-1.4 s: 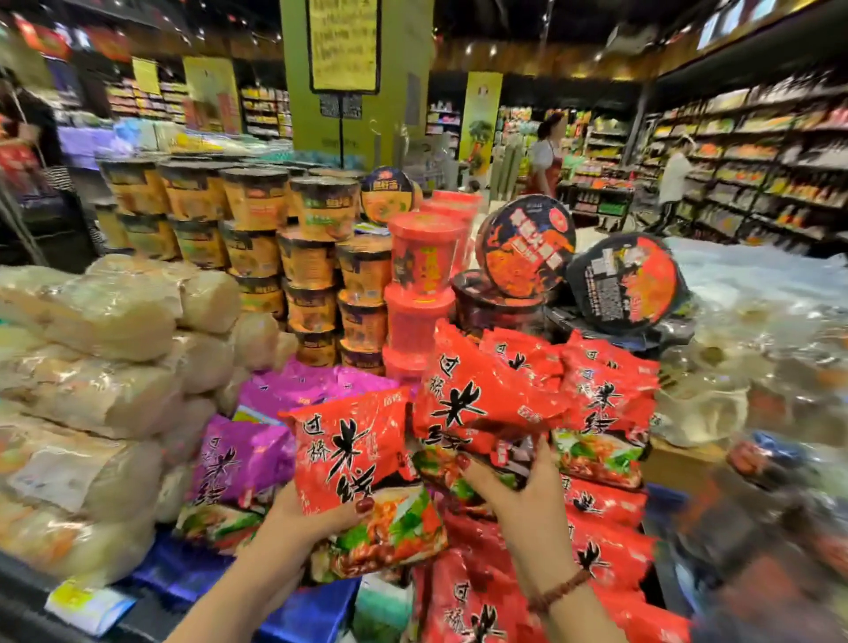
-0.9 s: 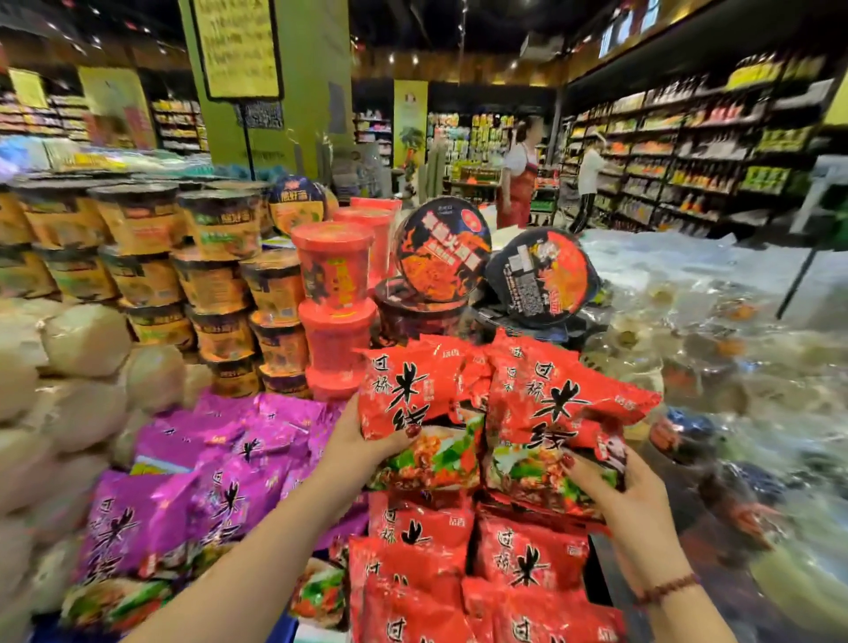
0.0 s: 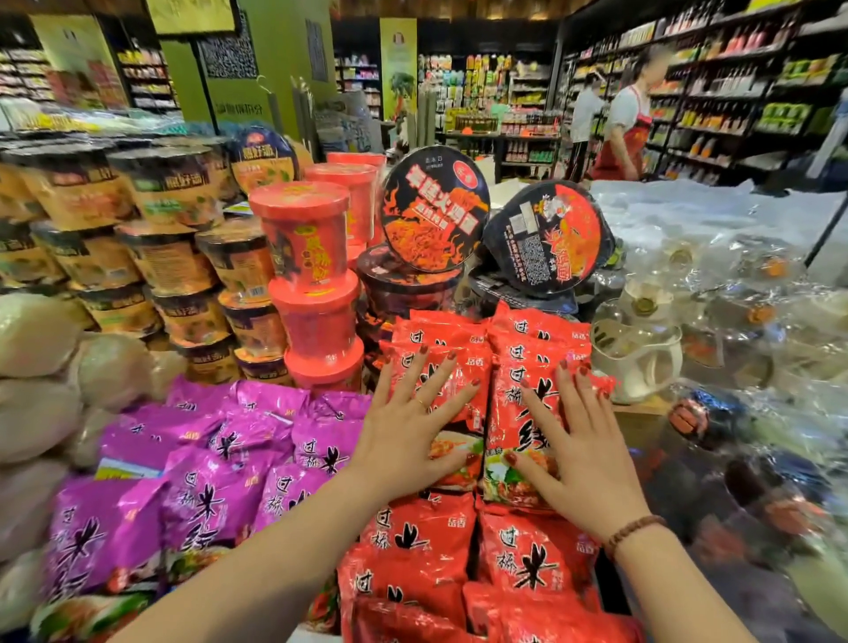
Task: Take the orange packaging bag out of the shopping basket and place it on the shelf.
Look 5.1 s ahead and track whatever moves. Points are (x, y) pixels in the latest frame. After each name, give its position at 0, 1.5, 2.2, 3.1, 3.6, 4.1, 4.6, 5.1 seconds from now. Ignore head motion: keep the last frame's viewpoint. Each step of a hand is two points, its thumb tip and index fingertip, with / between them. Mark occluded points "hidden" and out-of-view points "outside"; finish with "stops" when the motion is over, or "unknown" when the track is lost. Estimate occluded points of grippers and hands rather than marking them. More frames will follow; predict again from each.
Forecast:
left hand: (468, 447)/(472, 384) outside outside outside outside outside outside outside
right hand: (516, 447)/(526, 382) outside outside outside outside outside outside outside

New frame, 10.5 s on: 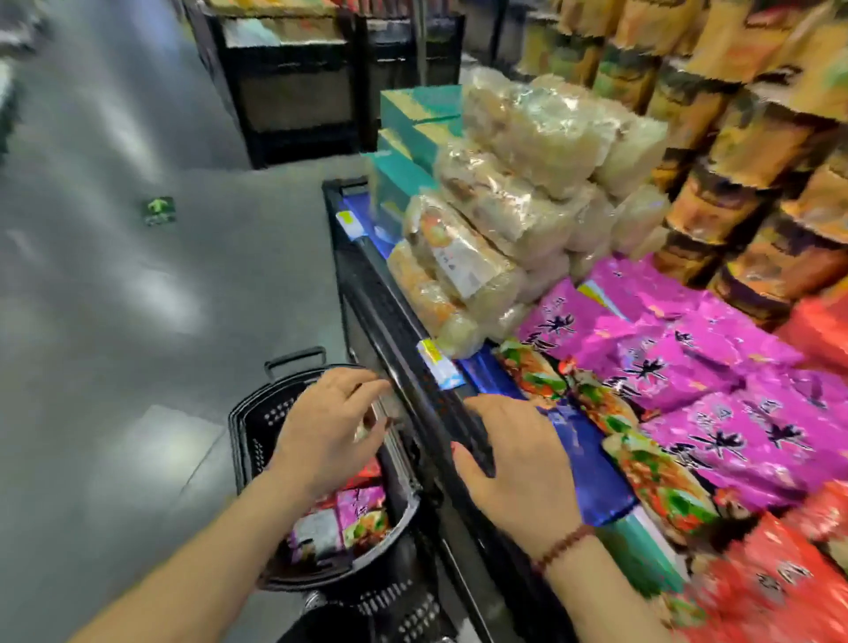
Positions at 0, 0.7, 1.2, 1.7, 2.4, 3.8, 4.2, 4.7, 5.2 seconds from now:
orange-red rice noodle bag: hidden (295, 471) (295, 471) (299, 477) (309, 442) (296, 487) (257, 446) (251, 406) (505, 466)
orange-red rice noodle bag: hidden (346, 442) (346, 442) (346, 442) (346, 442) (343, 443) (338, 406) (382, 400) (676, 490)
left hand: (380, 418)/(382, 392) (212, 469)/(209, 456) (258, 505)/(234, 483) (262, 515)/(238, 491) (281, 468)/(291, 478) (301, 508)/(286, 497) (256, 484)/(254, 451) (236, 438)/(264, 406) (479, 484)/(495, 448)
right hand: (458, 446)/(468, 407) (312, 429)/(318, 402) (297, 473)/(311, 446) (294, 473)/(319, 460) (325, 458)/(325, 432) (333, 442)/(344, 438) (341, 384)/(351, 402) (405, 409)/(416, 399) (742, 552)/(722, 511)

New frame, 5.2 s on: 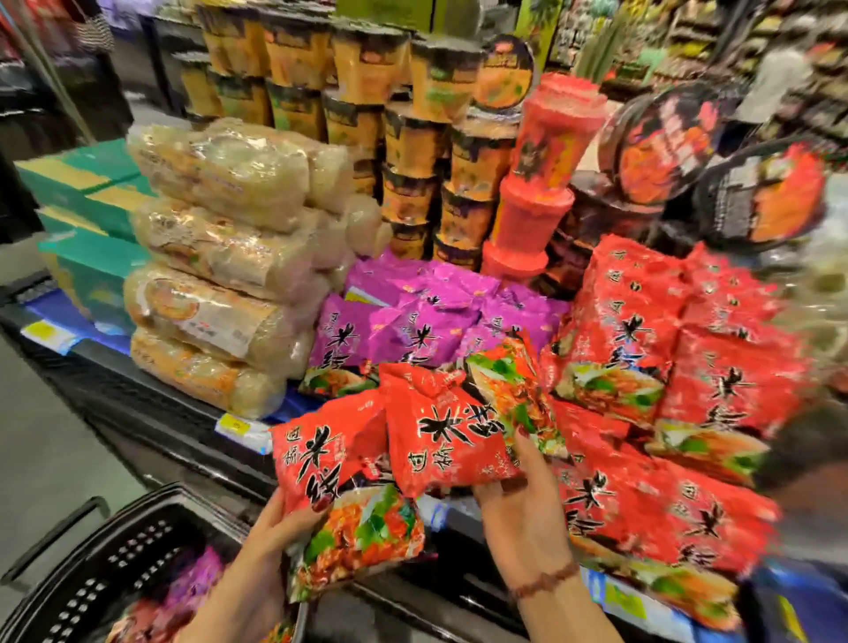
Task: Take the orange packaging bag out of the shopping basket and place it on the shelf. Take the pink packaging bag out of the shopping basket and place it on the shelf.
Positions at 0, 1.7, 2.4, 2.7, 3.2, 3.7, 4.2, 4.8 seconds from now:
orange-red rice noodle bag: (347, 488) (661, 378) (647, 377) (656, 381) (648, 386) (665, 375) hidden hidden
orange-red rice noodle bag: (466, 418) (754, 411) (754, 409) (769, 409) (765, 411) (797, 418) hidden hidden
left hand: (334, 519)/(338, 476) (617, 387)/(637, 327) (641, 437)/(660, 373) (649, 432)/(669, 369) (647, 425)/(661, 376) (560, 403)/(563, 368) (142, 589)/(132, 548) outside
right hand: (512, 433)/(499, 411) (745, 480)/(805, 496) (669, 444)/(735, 399) (690, 441)/(752, 394) (692, 431)/(722, 387) (644, 413)/(654, 376) (244, 543)/(243, 501) (118, 612)/(117, 585)

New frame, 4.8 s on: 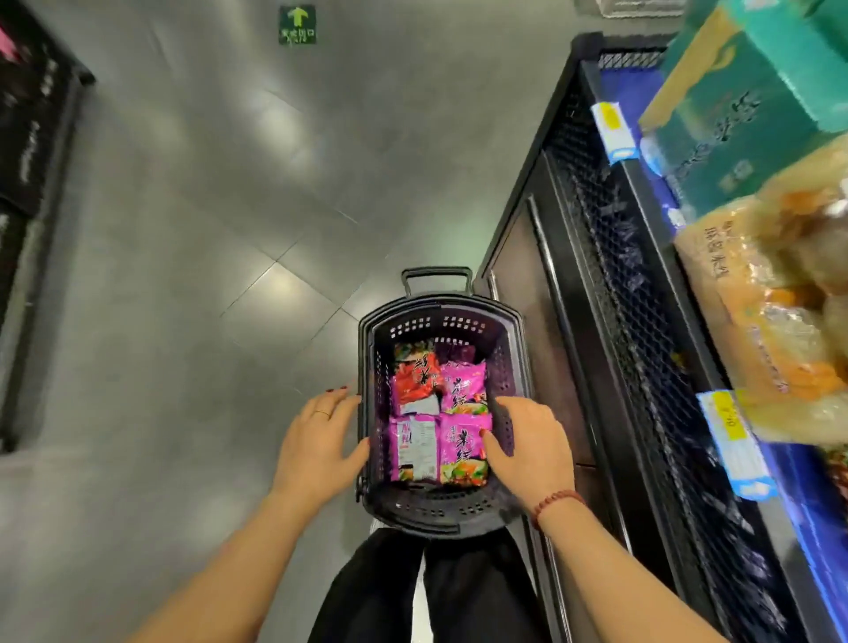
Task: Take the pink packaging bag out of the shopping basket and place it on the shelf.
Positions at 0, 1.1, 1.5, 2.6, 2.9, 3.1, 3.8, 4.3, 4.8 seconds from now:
pink rice noodle bag: (413, 448) (417, 443) (445, 445) (414, 446) (426, 440) (420, 429) (567, 457) outside outside
pink rice noodle bag: (464, 449) (464, 449) (463, 450) (463, 451) (474, 444) (489, 429) (789, 567) outside outside
left hand: (369, 438)/(356, 402) (375, 442)/(364, 413) (385, 439)/(375, 414) (424, 458)/(413, 450) (434, 459)/(424, 443) (430, 453)/(412, 424) (588, 529)/(525, 379) outside/(820, 450) outside
right hand: (482, 430)/(491, 405) (397, 447)/(425, 432) (445, 446)/(447, 439) (455, 454)/(465, 449) (474, 451)/(477, 445) (492, 439)/(498, 430) (793, 589)/(834, 610) outside outside

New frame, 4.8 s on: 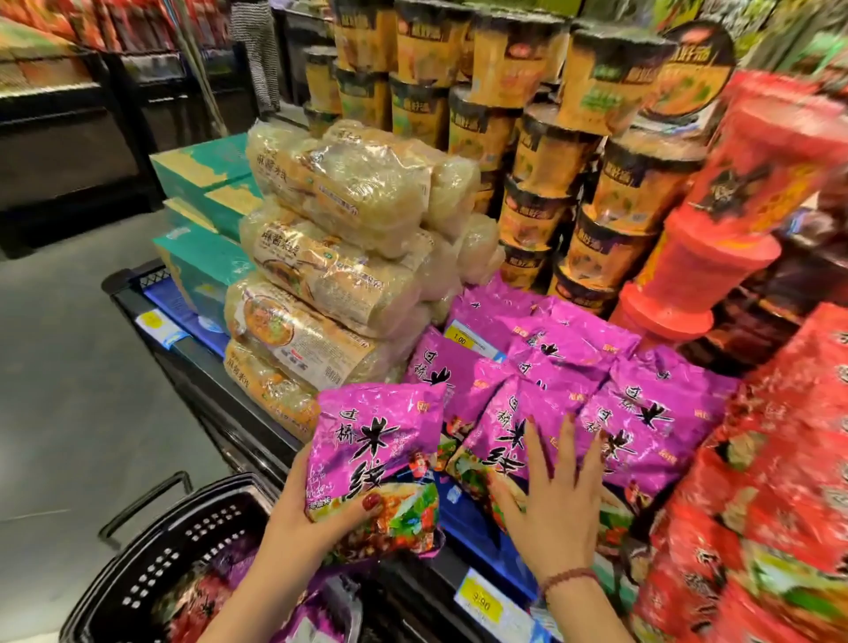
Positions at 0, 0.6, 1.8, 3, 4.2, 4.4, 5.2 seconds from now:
pink rice noodle bag: (376, 471) (422, 462) (607, 485) hidden hidden hidden hidden
left hand: (378, 516)/(327, 421) (414, 492)/(360, 411) (506, 486)/(544, 436) outside/(129, 610) outside outside outside
right hand: (498, 466)/(535, 421) (503, 447)/(529, 401) (557, 505)/(596, 464) (217, 628)/(237, 569) (268, 601)/(258, 573) (268, 605)/(257, 569) (260, 609)/(256, 573)

